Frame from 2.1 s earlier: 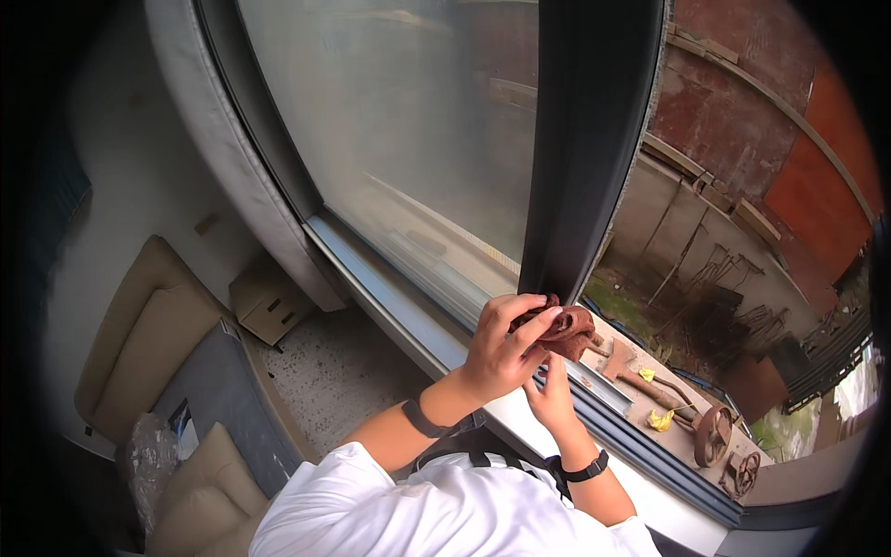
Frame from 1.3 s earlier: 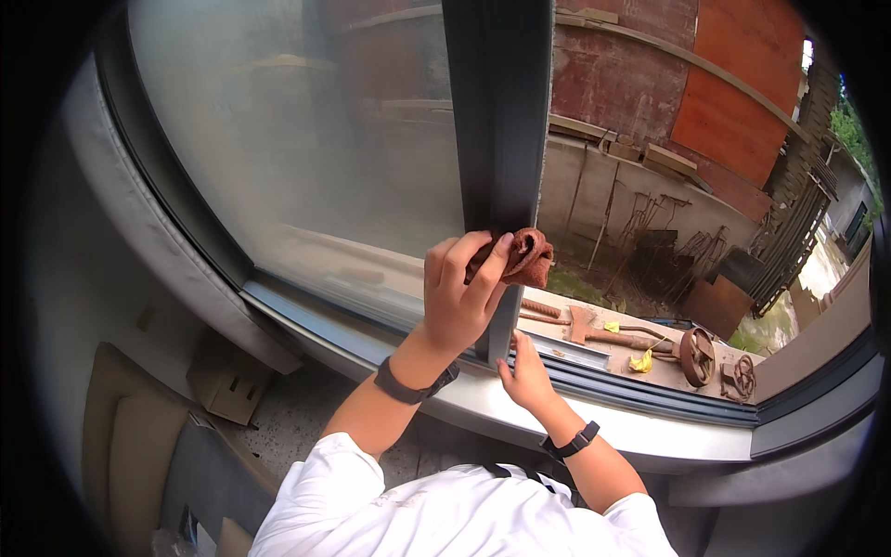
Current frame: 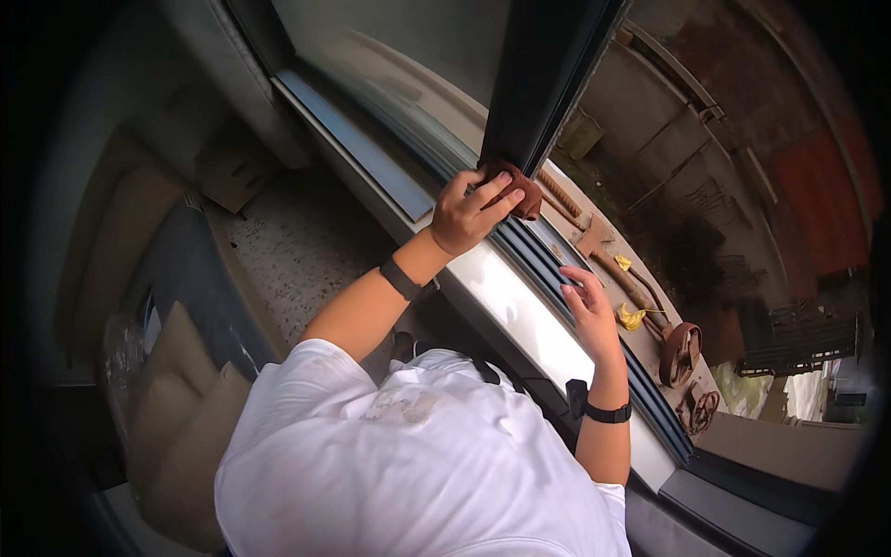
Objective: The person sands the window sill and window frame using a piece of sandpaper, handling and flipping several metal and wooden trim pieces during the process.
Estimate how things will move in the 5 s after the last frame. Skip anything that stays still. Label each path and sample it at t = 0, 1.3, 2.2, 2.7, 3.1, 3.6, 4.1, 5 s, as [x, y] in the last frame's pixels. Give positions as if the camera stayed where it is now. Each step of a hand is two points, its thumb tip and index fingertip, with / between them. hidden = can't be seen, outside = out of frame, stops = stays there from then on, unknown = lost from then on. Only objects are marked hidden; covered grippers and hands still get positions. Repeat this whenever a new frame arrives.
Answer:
reddish-brown folded sanding cloth: [512, 189] [534, 205] [572, 173] [573, 139] [592, 128] hidden outside outside
left hand: [502, 200]/[520, 193] [453, 276]/[458, 237] [443, 276]/[469, 273] [434, 275]/[462, 274] [437, 275]/[461, 275] [450, 280]/[464, 276] [449, 279]/[462, 273] [446, 275]/[456, 271]
right hand: [564, 287]/[561, 272] [528, 227]/[547, 198] [586, 137]/[589, 136] [562, 138]/[584, 117] [585, 113]/[591, 91] unknown

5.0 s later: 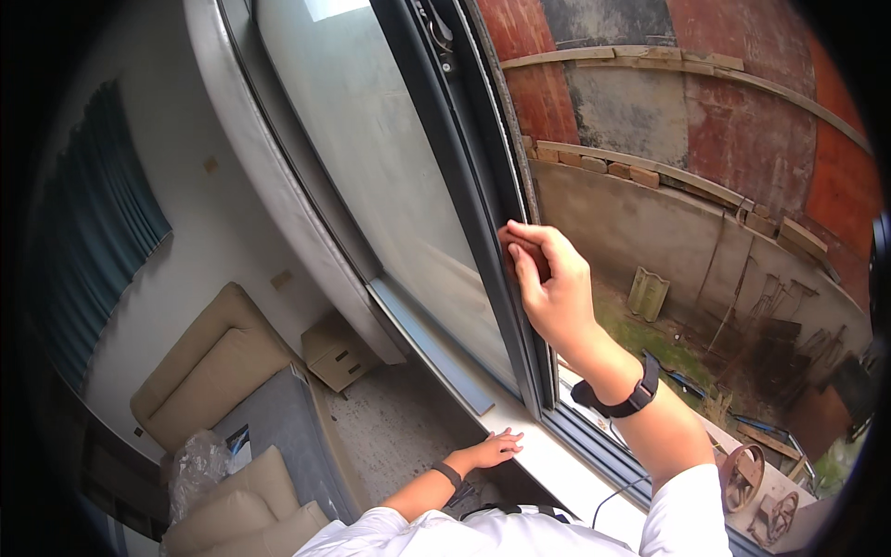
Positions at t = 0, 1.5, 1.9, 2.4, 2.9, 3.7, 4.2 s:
reddish-brown folded sanding cloth: [522, 251] [544, 401] [550, 404] [583, 399] [543, 457] outside hidden
left hand: [512, 454]/[522, 450] [511, 455]/[520, 451] [511, 457]/[521, 452] [508, 462]/[523, 453] [506, 456]/[524, 452] outside unknown
right hand: [516, 246]/[515, 225] [546, 410]/[542, 400] [556, 409]/[551, 399] [604, 397]/[597, 366] [535, 481]/[543, 464] outside unknown

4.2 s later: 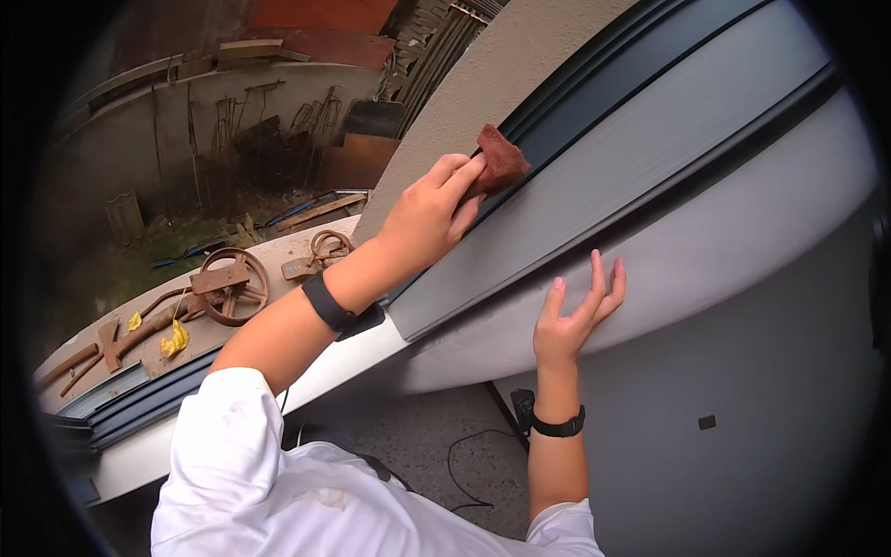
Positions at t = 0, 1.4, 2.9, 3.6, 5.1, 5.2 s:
reddish-brown folded sanding cloth: [498, 160] [513, 190] [587, 121] [411, 269] hidden [728, 115]
left hand: [472, 202]/[480, 164] [485, 210]/[511, 174] [550, 141]/[569, 115] [406, 287]/[406, 274] [702, 112]/[745, 77] [700, 122]/[754, 92]
right hand: [560, 281]/[593, 257] [545, 280]/[592, 261] [545, 276]/[586, 258] [537, 275]/[582, 254] [505, 273]/[539, 252] unknown

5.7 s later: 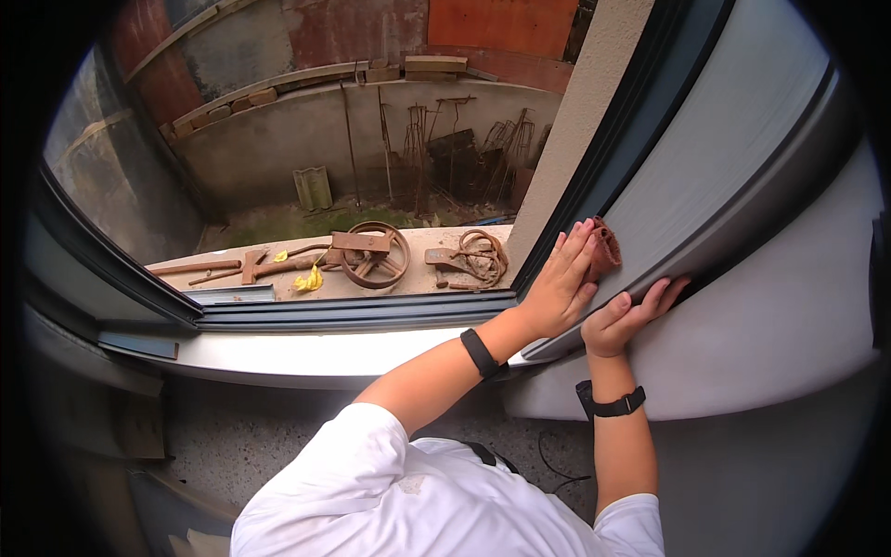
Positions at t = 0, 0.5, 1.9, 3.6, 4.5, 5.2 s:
reddish-brown folded sanding cloth: [603, 248] [562, 297] [549, 336] hidden outside outside
left hand: [593, 284]/[595, 233] [562, 327]/[561, 286] [546, 371]/[545, 326] unknown
right hand: [626, 297]/[667, 276] [634, 296]/[679, 279] [626, 288]/[694, 289] [606, 306]/[655, 287] [610, 314]/[665, 302] [612, 325]/[670, 322]

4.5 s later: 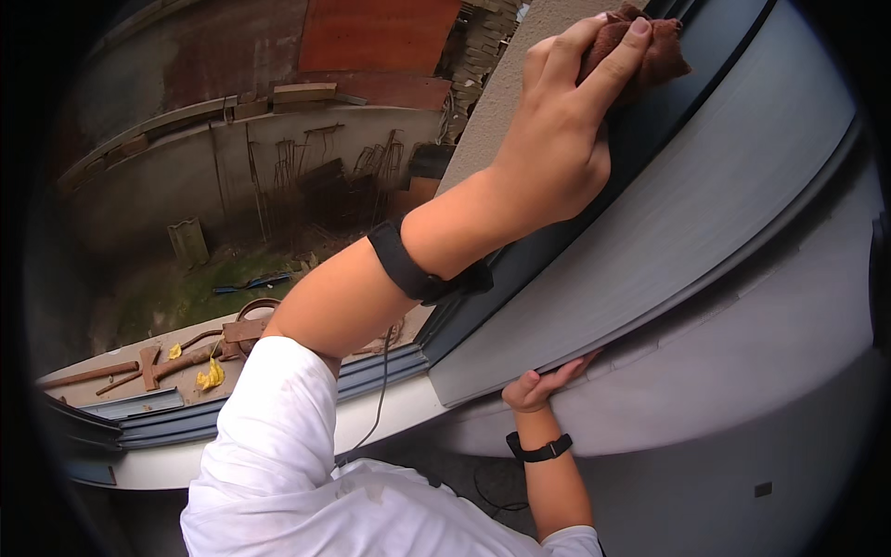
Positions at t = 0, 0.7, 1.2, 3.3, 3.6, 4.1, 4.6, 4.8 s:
reddish-brown folded sanding cloth: [640, 53] [697, 47] [531, 242] [456, 294] [518, 216] [507, 224] [497, 233] [452, 299]
left hand: [589, 113]/[645, 61] [671, 86]/[680, 33] [509, 260]/[527, 229] [441, 301]/[451, 280] [504, 227]/[515, 202] outside [485, 242]/[495, 223] [441, 305]/[449, 293]

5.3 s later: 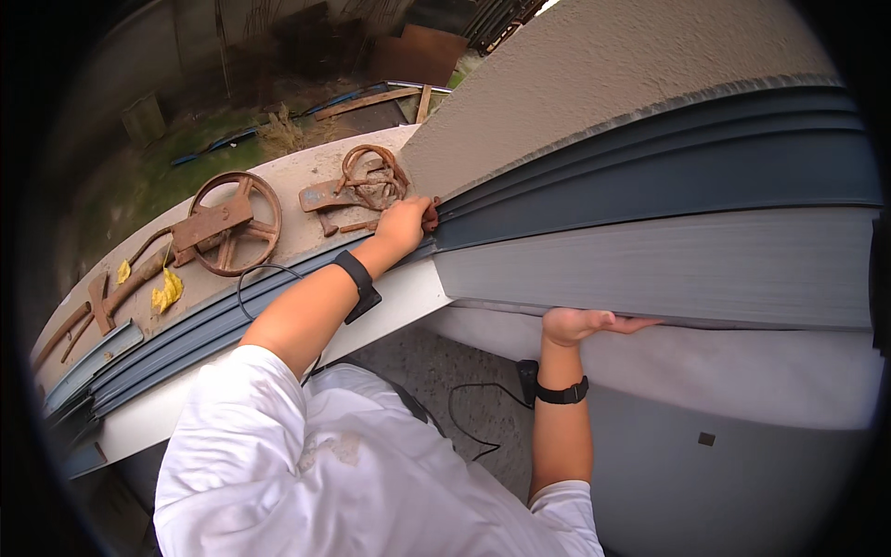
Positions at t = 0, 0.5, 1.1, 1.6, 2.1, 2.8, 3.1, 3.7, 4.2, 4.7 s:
reddish-brown folded sanding cloth: [430, 216] [594, 147] [432, 212] [423, 278] [382, 337] [347, 325] [340, 314] [238, 384] [163, 448] [129, 452]
left hand: [423, 217]/[428, 215] [567, 140]/[588, 132] [427, 222]/[429, 213] [412, 282]/[420, 279] [366, 347]/[361, 334] [230, 384]/[213, 363] [229, 380]/[212, 359] [240, 404]/[232, 378] [152, 443]/[156, 430] [121, 445]/[124, 435]
right hand: [615, 319]/[668, 306] [612, 316]/[666, 304] [614, 322]/[666, 311] [471, 320]/[461, 300] [381, 338]/[375, 323] [362, 335]/[346, 309] [350, 323]/[343, 302] [253, 400]/[228, 371] [150, 323]/[142, 304] [141, 305]/[129, 302]

